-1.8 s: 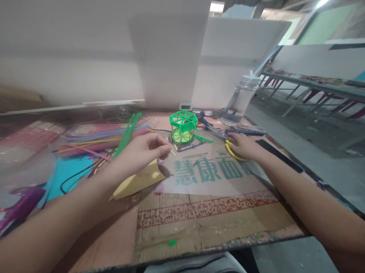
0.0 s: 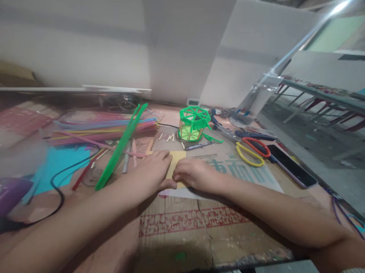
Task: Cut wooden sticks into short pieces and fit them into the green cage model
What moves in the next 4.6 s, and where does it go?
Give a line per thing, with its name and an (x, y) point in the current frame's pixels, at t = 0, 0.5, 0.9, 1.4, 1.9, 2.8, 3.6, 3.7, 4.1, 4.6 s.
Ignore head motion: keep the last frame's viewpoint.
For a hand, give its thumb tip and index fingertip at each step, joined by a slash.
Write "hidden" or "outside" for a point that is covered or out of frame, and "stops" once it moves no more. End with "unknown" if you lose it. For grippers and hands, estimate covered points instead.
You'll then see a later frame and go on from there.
short wooden stick piece: hidden hidden hidden hidden hidden (199, 147) (202, 146) (203, 144) (205, 147) (208, 148)
short wooden stick piece: hidden hidden hidden hidden hidden hidden (191, 145) (196, 145) (201, 149) (205, 148)
left hand: (175, 184)/(172, 167) (175, 183)/(171, 167) (175, 184)/(172, 166) (175, 184)/(172, 166) (175, 185)/(172, 163) (174, 147)/(172, 151) (192, 141)/(188, 147) (198, 141)/(192, 147) (205, 146)/(200, 150) (206, 150)/(206, 152)
right hand: (177, 172)/(176, 176) (175, 171)/(176, 176) (176, 172)/(176, 177) (177, 171)/(177, 177) (178, 171)/(178, 177) (194, 151)/(193, 154) (200, 147)/(195, 151) (202, 146)/(196, 151) (204, 147)/(198, 153) (205, 152)/(204, 155)

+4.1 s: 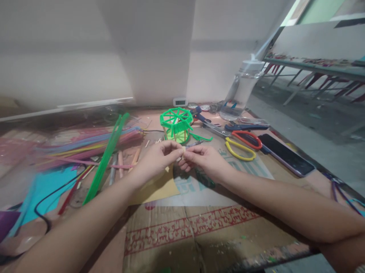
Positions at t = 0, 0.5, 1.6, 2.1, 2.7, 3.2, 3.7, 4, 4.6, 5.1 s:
short wooden stick piece: (185, 152) (186, 153) (193, 164) (189, 158) (187, 154) (184, 151) stops
short wooden stick piece: (182, 154) (184, 153) (190, 164) (187, 159) (185, 154) (183, 152) stops
left hand: (185, 151)/(182, 154) (184, 156)/(186, 157) (188, 166)/(196, 166) (188, 156)/(189, 153) (185, 153)/(188, 148) (152, 140)/(152, 143) (150, 141)/(150, 143) (156, 144)/(154, 142) (143, 137)/(148, 137) (175, 149)/(175, 153)
right hand: (182, 153)/(179, 159) (181, 159)/(183, 161) (186, 171)/(187, 173) (185, 160)/(187, 169) (181, 159)/(184, 164) (178, 156)/(183, 160) stops

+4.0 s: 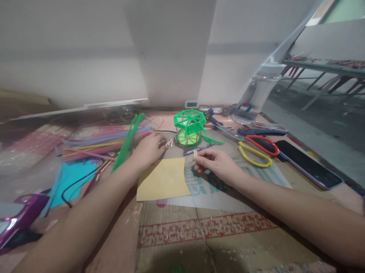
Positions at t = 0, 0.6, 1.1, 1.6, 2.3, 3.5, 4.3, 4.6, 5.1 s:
short wooden stick piece: (196, 154) (196, 154) (196, 155) (196, 160) (197, 164) (171, 168) (179, 167) hidden hidden
short wooden stick piece: (194, 154) (194, 154) (194, 155) (195, 158) (195, 164) hidden hidden hidden hidden
left hand: (168, 144)/(166, 142) (156, 137)/(161, 136) (188, 150)/(187, 154) (197, 156)/(194, 160) (200, 157)/(195, 164) (169, 172)/(168, 175) (166, 171)/(168, 174) (165, 182)/(164, 184) (166, 185)/(163, 185)
right hand: (191, 159)/(195, 162) (191, 158)/(195, 162) (191, 159)/(194, 163) (194, 161)/(194, 166) (197, 160)/(196, 170) (169, 170)/(165, 168) (182, 167)/(178, 167) (177, 176)/(179, 179) (180, 174)/(179, 178)

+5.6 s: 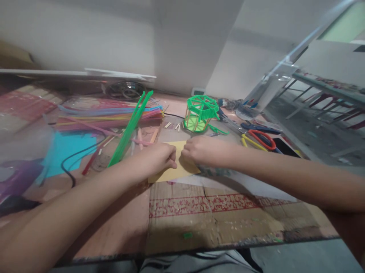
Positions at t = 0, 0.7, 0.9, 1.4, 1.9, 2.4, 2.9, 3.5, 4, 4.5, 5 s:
yellow sandpaper sheet: (175, 165) (174, 164) (177, 162) (180, 159) (184, 160) stops
short wooden stick piece: hidden hidden hidden (205, 145) (197, 149) (196, 149) (200, 144) (224, 107) (200, 104) (209, 97) (201, 140)
left hand: (173, 164)/(171, 165) (174, 164)/(171, 165) (175, 163)/(171, 164) (177, 162)/(170, 166) (185, 153)/(182, 154) (191, 151)/(191, 159) (193, 148)/(190, 158) (180, 110)/(178, 111) (180, 101)/(178, 103) (176, 112)/(175, 116) (183, 126)/(176, 131)
right hand: (186, 161)/(186, 162) (185, 160)/(185, 162) (187, 152)/(188, 156) (208, 144)/(201, 149) (199, 142)/(198, 152) (200, 144)/(196, 150) (202, 148)/(191, 145) (219, 107)/(221, 108) (200, 104)/(200, 106) (206, 102)/(206, 104) (201, 143)/(200, 143)

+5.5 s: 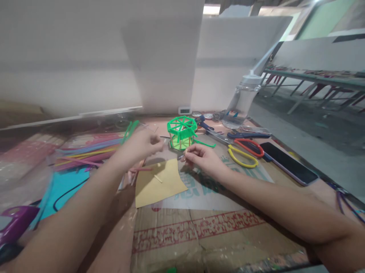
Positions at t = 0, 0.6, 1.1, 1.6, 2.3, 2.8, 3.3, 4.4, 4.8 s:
short wooden stick piece: (186, 153) (189, 152) (189, 153) (188, 156) (190, 158) (192, 158) (191, 160) (189, 164) (190, 166)
short wooden stick piece: (164, 140) (187, 155) (187, 154) (186, 156) (189, 159) (187, 160) (187, 161) (187, 164) (188, 167)
left hand: (166, 145)/(163, 152) (187, 156)/(186, 162) (187, 156)/(185, 162) (187, 158)/(184, 163) (187, 160)/(188, 163) (190, 162)/(184, 170) (190, 162)/(186, 168) (183, 168)/(187, 168) (185, 170)/(188, 170)
right hand: (182, 155)/(186, 156) (185, 154)/(188, 156) (185, 156)/(189, 155) (184, 158)/(189, 157) (188, 163)/(191, 160) (188, 161)/(191, 159) (189, 161)/(191, 158) (189, 168)/(193, 165) (188, 171)/(193, 166)

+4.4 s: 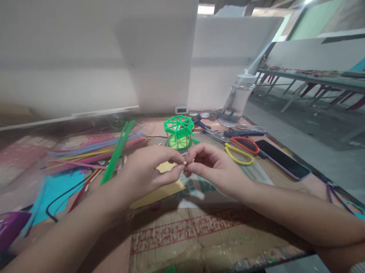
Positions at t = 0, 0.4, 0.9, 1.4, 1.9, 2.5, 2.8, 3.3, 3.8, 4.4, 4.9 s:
yellow sandpaper sheet: (159, 190) (159, 190) (159, 190) (160, 185) (160, 182) (163, 180) (159, 184) (164, 180) (165, 178) (155, 180) (155, 180)
short wooden stick piece: (186, 162) (187, 165) (186, 159) hidden hidden hidden hidden hidden (172, 162) (171, 160) (170, 163)
left hand: (180, 167)/(184, 167) (182, 169)/(185, 169) (185, 154)/(178, 163) (164, 180)/(163, 170) (164, 182)/(162, 174) (165, 182)/(161, 175) (165, 182)/(161, 175) (165, 182)/(162, 173) (166, 181)/(165, 166) (170, 163)/(173, 163) (172, 164)/(171, 169)
right hand: (186, 166)/(189, 163) (185, 170)/(190, 164) (185, 165)/(179, 160) (166, 171)/(167, 171) (168, 171)/(170, 172) (168, 172)/(169, 172) (168, 174)/(170, 174) (169, 172)/(171, 173) (167, 159)/(180, 163) (170, 156)/(176, 168) (171, 164)/(172, 179)

